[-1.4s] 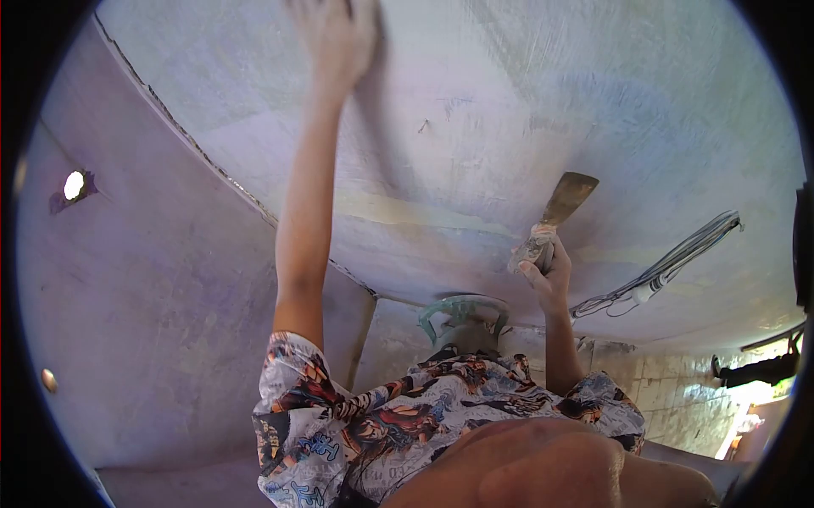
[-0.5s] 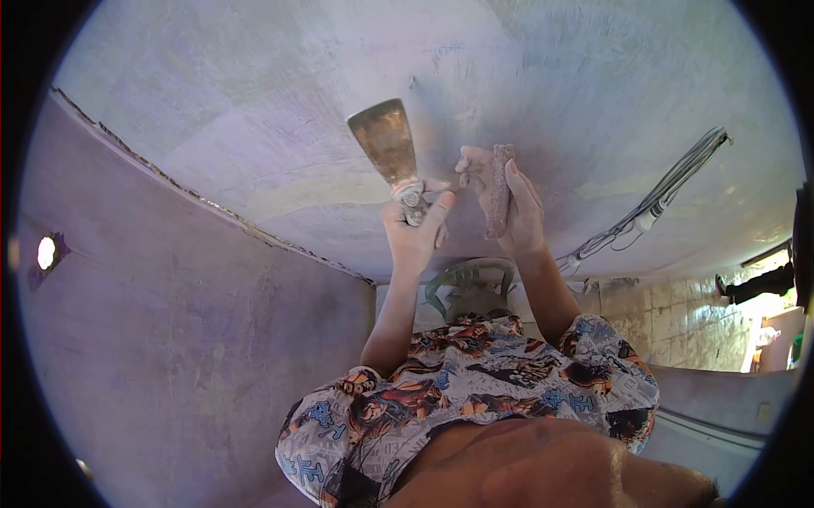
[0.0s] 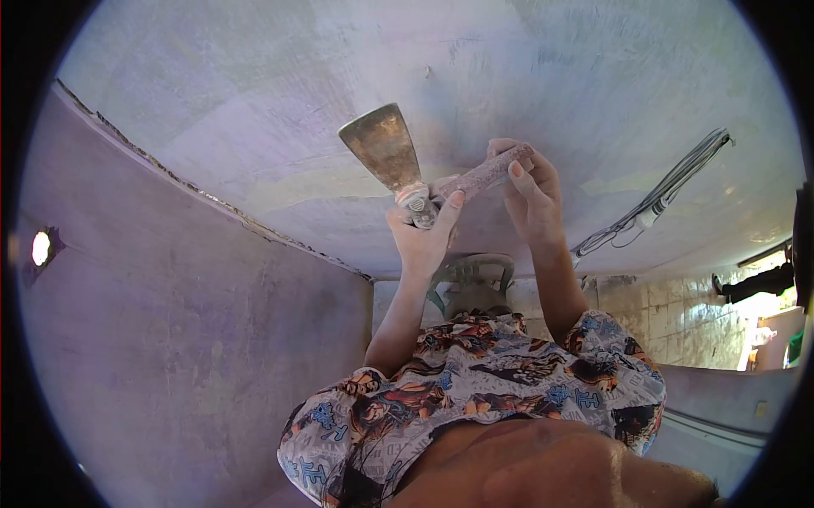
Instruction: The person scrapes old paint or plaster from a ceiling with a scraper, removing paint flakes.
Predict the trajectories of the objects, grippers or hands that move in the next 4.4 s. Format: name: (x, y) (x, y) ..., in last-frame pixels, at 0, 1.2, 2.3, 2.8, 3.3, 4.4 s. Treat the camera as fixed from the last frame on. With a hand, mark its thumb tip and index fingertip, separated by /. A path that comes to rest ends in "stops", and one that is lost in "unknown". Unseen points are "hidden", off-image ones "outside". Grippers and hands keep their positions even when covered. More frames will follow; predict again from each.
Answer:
metal paint scraper: (399, 173) (391, 176) (396, 144) (380, 71) (406, 69) (408, 72)
rolled piece of sandpaper: (483, 174) (464, 179) (502, 127) outside outside hidden
left hand: (458, 195)/(451, 184) (437, 191)/(433, 180) (444, 158)/(435, 152) (394, 81)/(407, 80) (422, 84)/(429, 80) (425, 84)/(432, 76)
right hand: (518, 165)/(495, 140) (504, 166)/(472, 168) (484, 133)/(480, 108) outside outside outside

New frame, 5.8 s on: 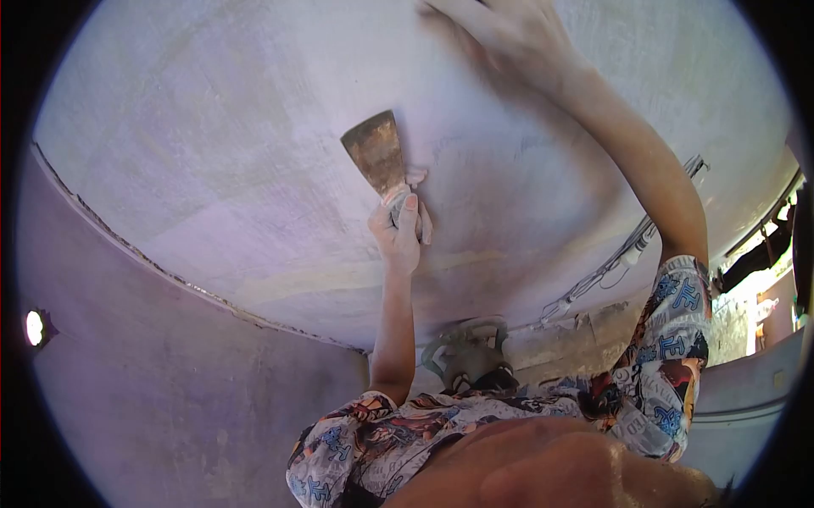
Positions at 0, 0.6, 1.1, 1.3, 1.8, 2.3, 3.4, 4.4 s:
metal paint scraper: (388, 179) (483, 193) (587, 173) (615, 179) (581, 218) (549, 211) (540, 174) (543, 172)
rolled piece of sandpaper: hidden (515, 246) (570, 226) (589, 229) (549, 265) (497, 289) (568, 215) (573, 209)
left hand: (409, 192)/(420, 190) (497, 224)/(498, 210) (459, 6)/outside (555, 202)/(578, 164) (558, 290)/(539, 250) (507, 295)/(494, 284) (553, 208)/(565, 198) (562, 193)/(564, 189)
right hand: (441, 5)/outside (489, 266)/(489, 230) (566, 238)/(556, 221) (592, 237)/(577, 221) (549, 266)/(544, 252) (559, 252)/(545, 233) (557, 232)/(546, 226) (554, 235)/(545, 216)

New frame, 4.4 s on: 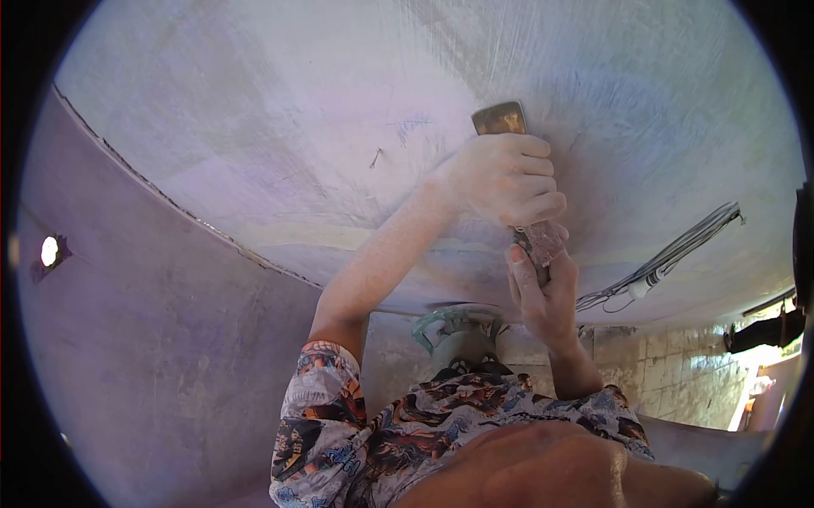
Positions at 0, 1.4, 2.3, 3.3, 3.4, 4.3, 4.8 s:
metal paint scraper: (514, 174) (509, 165) (491, 156) (483, 159) (483, 170) (472, 156) (482, 187)
rolled piece of sandpaper: (538, 226) (541, 221) (518, 218) (513, 216) (512, 225) (498, 216) (511, 227)
left hand: (532, 204)/(530, 200) (563, 193)/(526, 189) (505, 195)/(506, 180) (505, 201)/(499, 178) (504, 210)/(499, 192) (491, 199)/(489, 176) (507, 222)/(505, 206)
right hand: (511, 250)/(509, 225) (516, 245)/(519, 207) (498, 249)/(502, 216) (491, 243)/(491, 220) (492, 249)/(494, 227) (481, 242)/(485, 209) (489, 255)/(483, 242)

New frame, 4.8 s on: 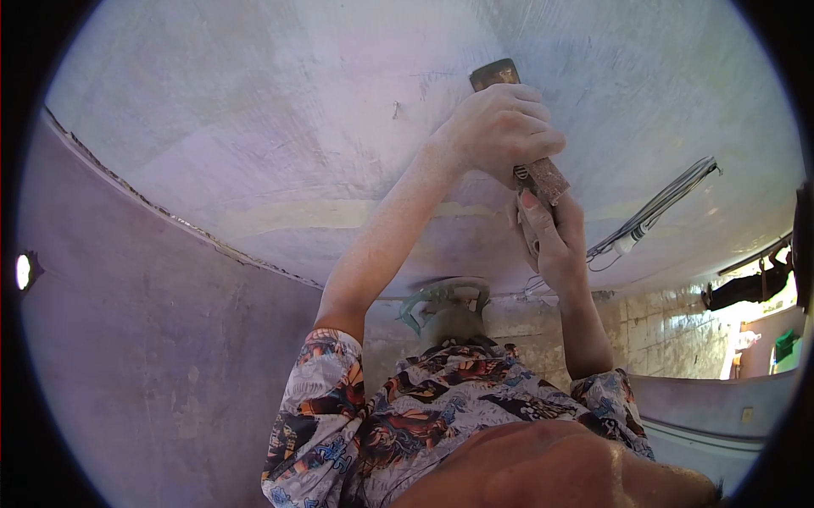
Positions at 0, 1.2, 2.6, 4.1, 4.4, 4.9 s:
metal paint scraper: (510, 133) (507, 120) (527, 132) (517, 138) (517, 138) (512, 132)
rolled piece of sandpaper: (539, 170) (534, 169) (556, 178) (547, 183) (544, 183) (537, 179)
left hand: (531, 167)/(535, 149) (520, 155)/(526, 135) (546, 169)/(549, 149) (532, 169)/(537, 152) (529, 170)/(534, 154) (529, 166)/(529, 147)
right hand: (526, 195)/(514, 186) (514, 195)/(509, 171) (539, 199)/(532, 178) (526, 204)/(519, 182) (524, 204)/(518, 178) (516, 200)/(514, 173)

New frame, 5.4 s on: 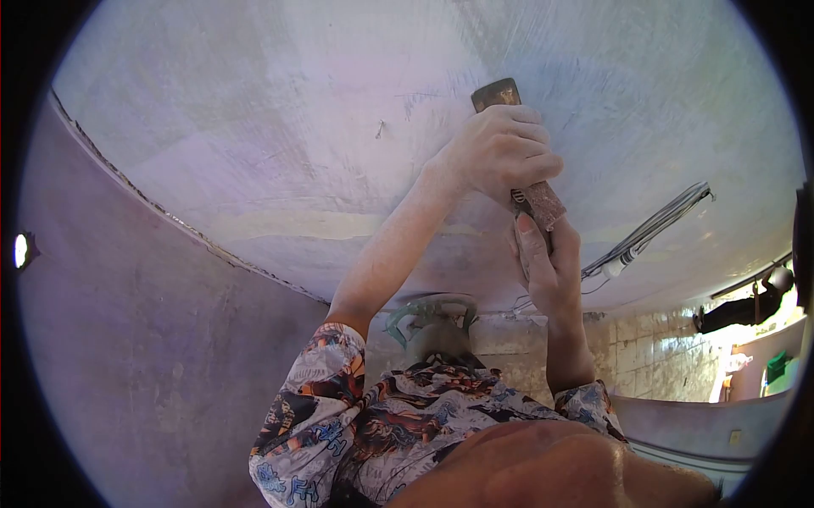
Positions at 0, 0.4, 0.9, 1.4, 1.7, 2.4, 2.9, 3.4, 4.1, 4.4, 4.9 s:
metal paint scraper: (511, 152) (503, 149) (503, 152) (496, 144) (494, 138) (477, 238) (457, 255) (456, 225) (440, 226) (444, 216) (467, 208)
rolled piece of sandpaper: (539, 198) (530, 200) (528, 201) (524, 195) (521, 189) (490, 276) (426, 292) (456, 273) (467, 267) (460, 253) (451, 260)
left hand: (529, 196)/(530, 169) (514, 189)/(524, 168) (512, 184)/(520, 168) (508, 179)/(514, 160) (518, 173)/(515, 156) (483, 256)/(497, 241) (433, 304)/(420, 285) (456, 294)/(450, 265) (430, 269)/(422, 260) (465, 265)/(447, 245) (455, 266)/(443, 245)
right hand: (522, 221)/(515, 192) (510, 218)/(506, 194) (510, 219)/(507, 193) (503, 215)/(503, 185) (498, 212)/(499, 182) (489, 277)/(483, 258) (467, 292)/(460, 277) (459, 275)/(449, 259) (469, 268)/(448, 275) (456, 274)/(451, 254) (466, 274)/(465, 256)

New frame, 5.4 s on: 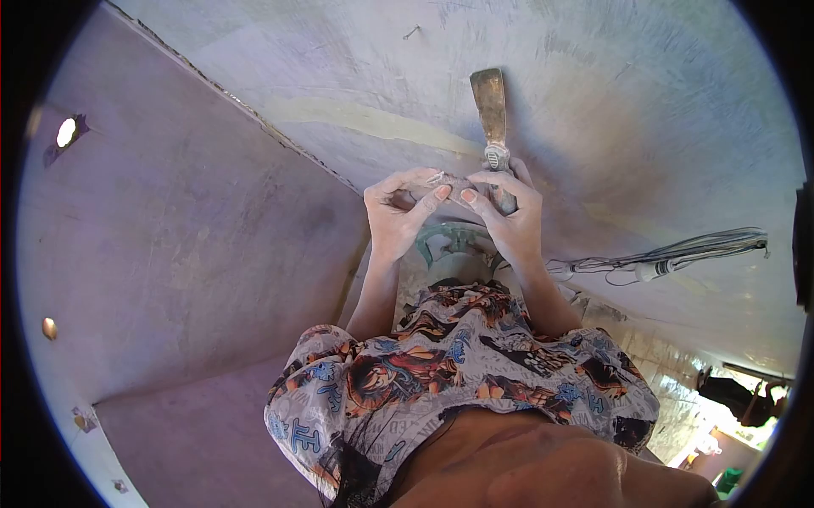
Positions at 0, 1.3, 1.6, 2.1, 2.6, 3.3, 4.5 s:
metal paint scraper: (495, 136) (380, 177) (400, 191) (376, 193) (411, 183) (438, 133) (445, 106)
rolled piece of sandpaper: (450, 187) (474, 208) (460, 186) (433, 183) (464, 168) (513, 154) (618, 125)
left hand: (444, 192)/(439, 174) (408, 179)/(417, 189) (426, 190)/(441, 197) (435, 188)/(429, 183) (465, 176)/(443, 174) (513, 157)/(493, 127) (487, 105)/(482, 112)
right hand: (467, 194)/(473, 182) (475, 213)/(468, 205) (470, 195)/(467, 181) (461, 210)/(455, 195) (479, 183)/(486, 172) (517, 170)/(524, 151) (600, 114)/(607, 90)

